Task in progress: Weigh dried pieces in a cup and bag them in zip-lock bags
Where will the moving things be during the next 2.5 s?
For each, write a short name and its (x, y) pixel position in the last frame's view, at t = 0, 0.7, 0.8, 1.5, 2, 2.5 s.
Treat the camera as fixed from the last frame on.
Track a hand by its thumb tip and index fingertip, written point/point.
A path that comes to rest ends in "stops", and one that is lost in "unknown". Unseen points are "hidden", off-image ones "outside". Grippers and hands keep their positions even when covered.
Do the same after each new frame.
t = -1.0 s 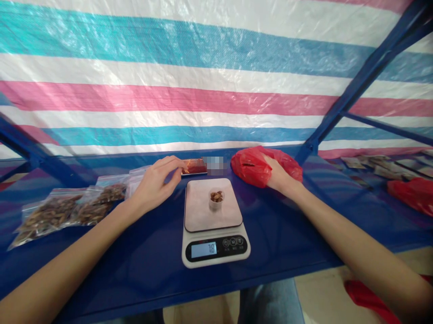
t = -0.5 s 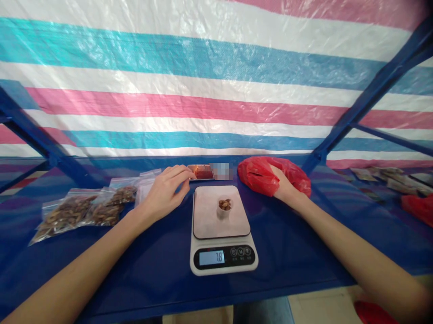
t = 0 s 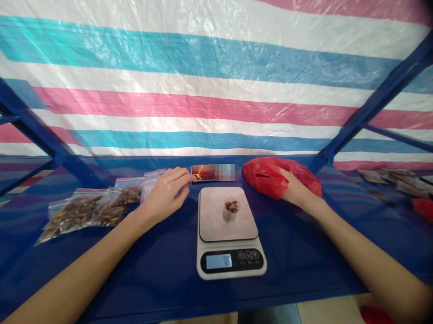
small brown dried piece: hidden hidden hidden (303, 153) (229, 205) hidden
left hand: (187, 182)/(197, 183) (192, 184)/(197, 193) (192, 184)/(198, 192) (191, 182)/(197, 189) stops
right hand: (263, 178)/(258, 174) (268, 179)/(266, 180) (268, 178)/(266, 180) (300, 154)/(300, 150) (227, 210)/(226, 211) (249, 191)/(243, 190)

